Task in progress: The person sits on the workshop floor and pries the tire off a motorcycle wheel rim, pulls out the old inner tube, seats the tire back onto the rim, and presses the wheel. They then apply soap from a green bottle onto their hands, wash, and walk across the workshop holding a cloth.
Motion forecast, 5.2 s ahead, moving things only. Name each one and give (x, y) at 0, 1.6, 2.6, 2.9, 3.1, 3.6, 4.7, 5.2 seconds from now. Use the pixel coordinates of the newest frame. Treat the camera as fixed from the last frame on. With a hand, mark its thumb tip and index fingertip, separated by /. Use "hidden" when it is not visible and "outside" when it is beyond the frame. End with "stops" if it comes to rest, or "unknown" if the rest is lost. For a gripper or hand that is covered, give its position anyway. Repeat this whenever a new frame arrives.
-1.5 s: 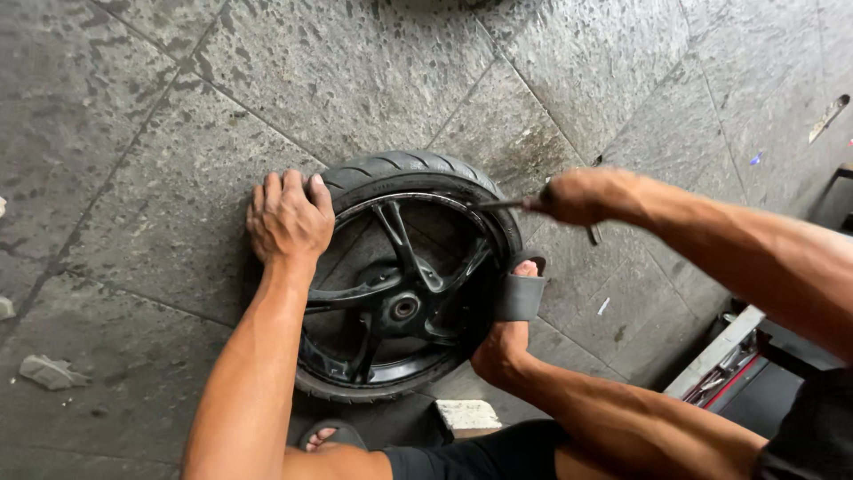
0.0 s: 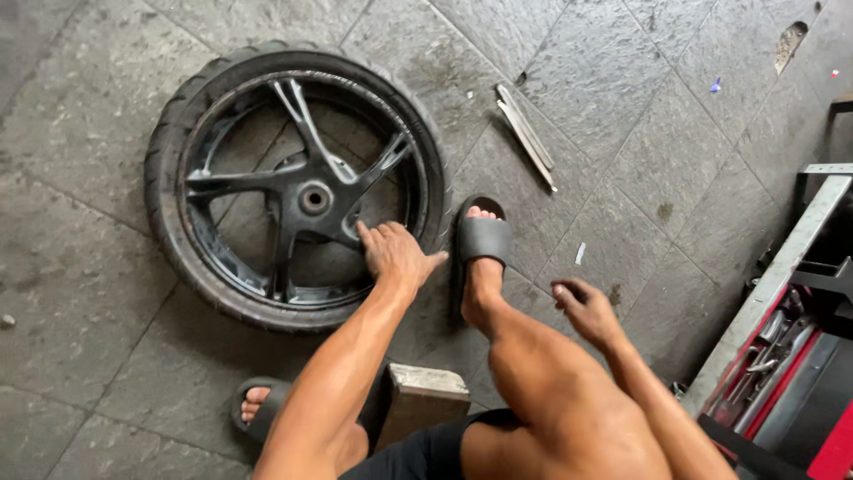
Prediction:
black five-spoke motorcycle wheel with tire: (301, 189) (229, 256) (247, 262) (245, 261) (237, 261) (217, 263) (223, 286) (390, 252)
flat steel tire lever: (525, 144) hidden (313, 308) (342, 266) (326, 262) (259, 251) (438, 136) hidden
left hand: (445, 256)/(386, 224) (183, 367)/outside (232, 348)/(43, 274) (230, 345)/(27, 263) (221, 358)/(41, 261) (23, 373)/(162, 282) (87, 394)/(179, 284) (385, 213)/(406, 197)

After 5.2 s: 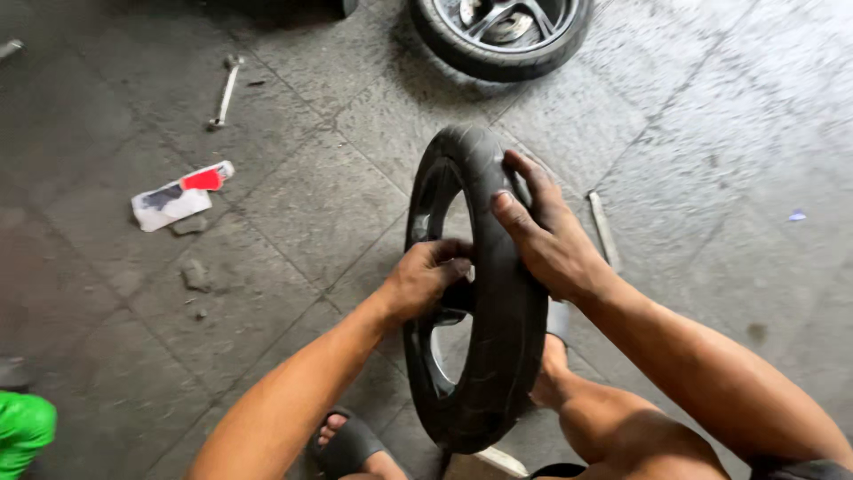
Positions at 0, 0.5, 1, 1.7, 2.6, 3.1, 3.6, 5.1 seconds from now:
black five-spoke motorcycle wheel with tire: (473, 288) (472, 279) (458, 277) (540, 271) (394, 174) (394, 174) (394, 174) hidden
flat steel tire lever: hidden hidden hidden (582, 241) (578, 244) (583, 241) (511, 158) hidden
flat steel tire lever: (604, 231) (604, 231) (604, 231) (604, 231) (609, 227) (587, 230) (516, 155) hidden
left hand: (473, 262)/(489, 256) (543, 253)/(548, 248) (508, 255)/(512, 257) (448, 339)/(447, 351) (259, 442)/(276, 446) (271, 421)/(276, 427) (288, 324)/(286, 331) outside
right hand: (522, 194)/(516, 159) (592, 187)/(583, 153) (565, 178)/(563, 140) (690, 202)/(673, 206) (565, 248)/(611, 232) (570, 258)/(596, 250) (506, 172)/(518, 165) unknown

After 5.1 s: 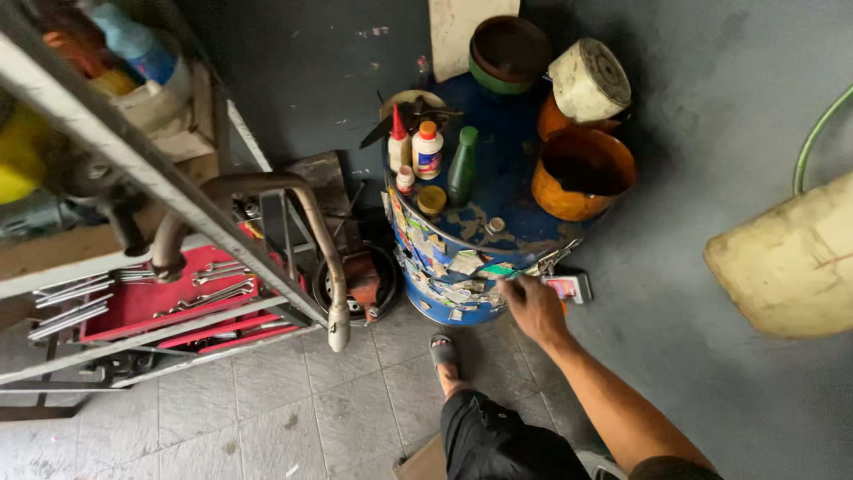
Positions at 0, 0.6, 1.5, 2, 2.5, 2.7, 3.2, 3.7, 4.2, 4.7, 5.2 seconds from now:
green plastic soap bottle: (462, 167) (471, 178) (452, 160) (451, 154) (448, 147) (457, 158) (455, 157) (542, 98) (569, 114) (567, 121) (561, 127)
left hand: (332, 436)/(339, 444) (474, 230)/(485, 234) (489, 145)/(473, 124) (487, 139)/(470, 125) (482, 130)/(465, 118) (488, 144)/(471, 129) (486, 145)/(471, 128) (483, 109)/(492, 114) (492, 163)/(499, 173) (506, 164)/(518, 171) (489, 168)/(510, 175)
right hand: (499, 285)/(511, 292) (519, 139)/(521, 141) (499, 137)/(489, 145) (498, 143)/(496, 158) (479, 144)/(474, 148) (510, 120)/(497, 142) (535, 140)/(486, 120) (519, 111)/(527, 85) (546, 121)/(550, 90) (543, 129)/(552, 95) (538, 140)/(541, 105)

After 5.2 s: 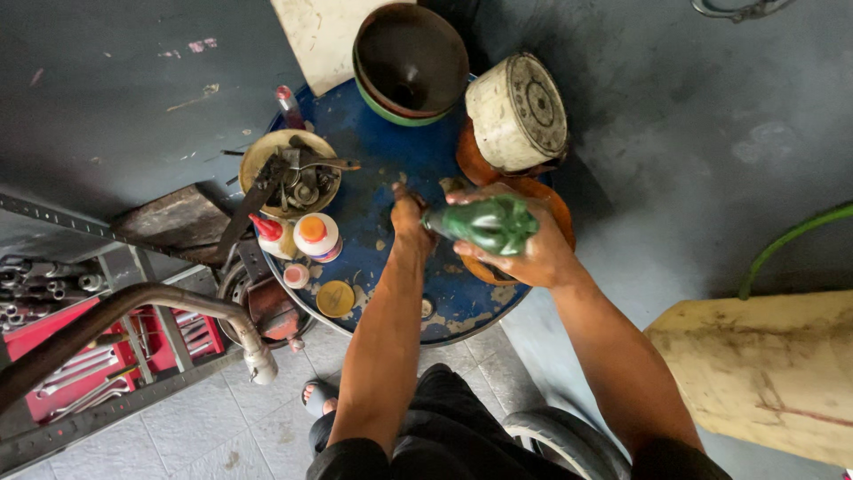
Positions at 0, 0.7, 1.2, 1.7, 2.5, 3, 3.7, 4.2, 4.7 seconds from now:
green plastic soap bottle: (484, 223) (493, 238) (506, 233) (488, 211) (373, 244) (365, 258) (357, 257) stops
orange plastic pot: (522, 229) (522, 229) (522, 229) (522, 229) (515, 234) (509, 245) (469, 194) (482, 2) outside
left hand: (397, 186)/(423, 194) (391, 182)/(413, 181) (379, 194)/(420, 175) (404, 189)/(429, 189) (403, 217)/(385, 218) (370, 206)/(364, 215) (285, 159)/(287, 176) (224, 171)/(270, 180) (159, 196)/(233, 177)
right hand: (456, 255)/(456, 206) (477, 278)/(473, 223) (478, 256)/(482, 210) (458, 232)/(466, 191) (566, 267)/(561, 295) (559, 274)/(557, 294) (546, 198)/(541, 221) outside/(575, 17) outside

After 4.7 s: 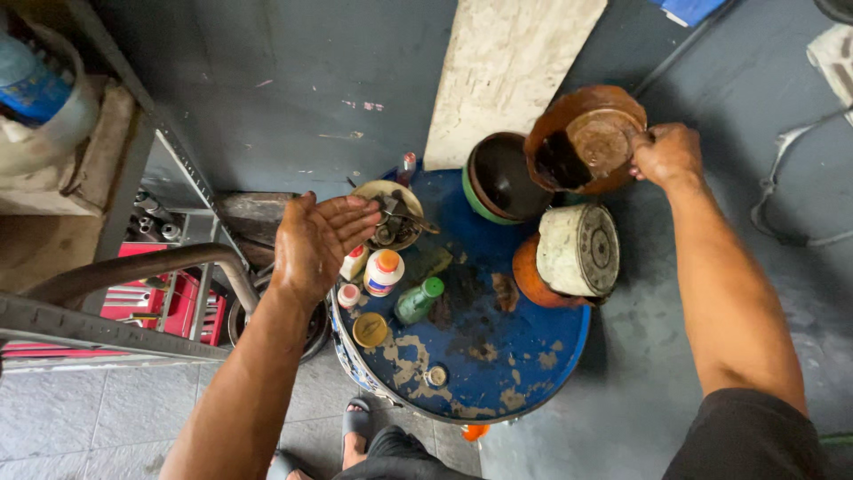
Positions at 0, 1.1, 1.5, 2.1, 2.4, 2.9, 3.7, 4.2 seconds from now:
orange plastic pot: (586, 141) (497, 175) hidden hidden hidden hidden hidden hidden
left hand: (309, 193)/(363, 202) (245, 225)/(302, 208) (77, 388)/(125, 349) outside outside outside outside outside
right hand: (635, 133)/(635, 151) (397, 193)/(410, 196) (60, 386)/(70, 381) outside unknown

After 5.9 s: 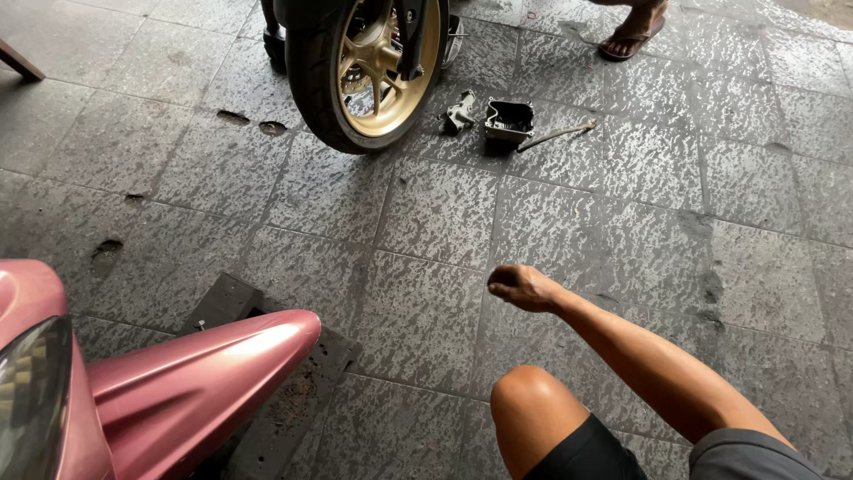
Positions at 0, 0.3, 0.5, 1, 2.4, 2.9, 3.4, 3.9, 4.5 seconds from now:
red, white and black cloth rag: hidden hidden (327, 425) (412, 252) (495, 186) (795, 125) outside (789, 108) (829, 33)
right hand: (484, 286)/(485, 286) (394, 337)/(391, 334) (327, 355)/(322, 350) (436, 270)/(432, 245) (581, 134)/(552, 118) (777, 103)/(752, 111) (831, 26)/(810, 36) (780, 48)/(728, 65) (822, 11)/(776, 22)

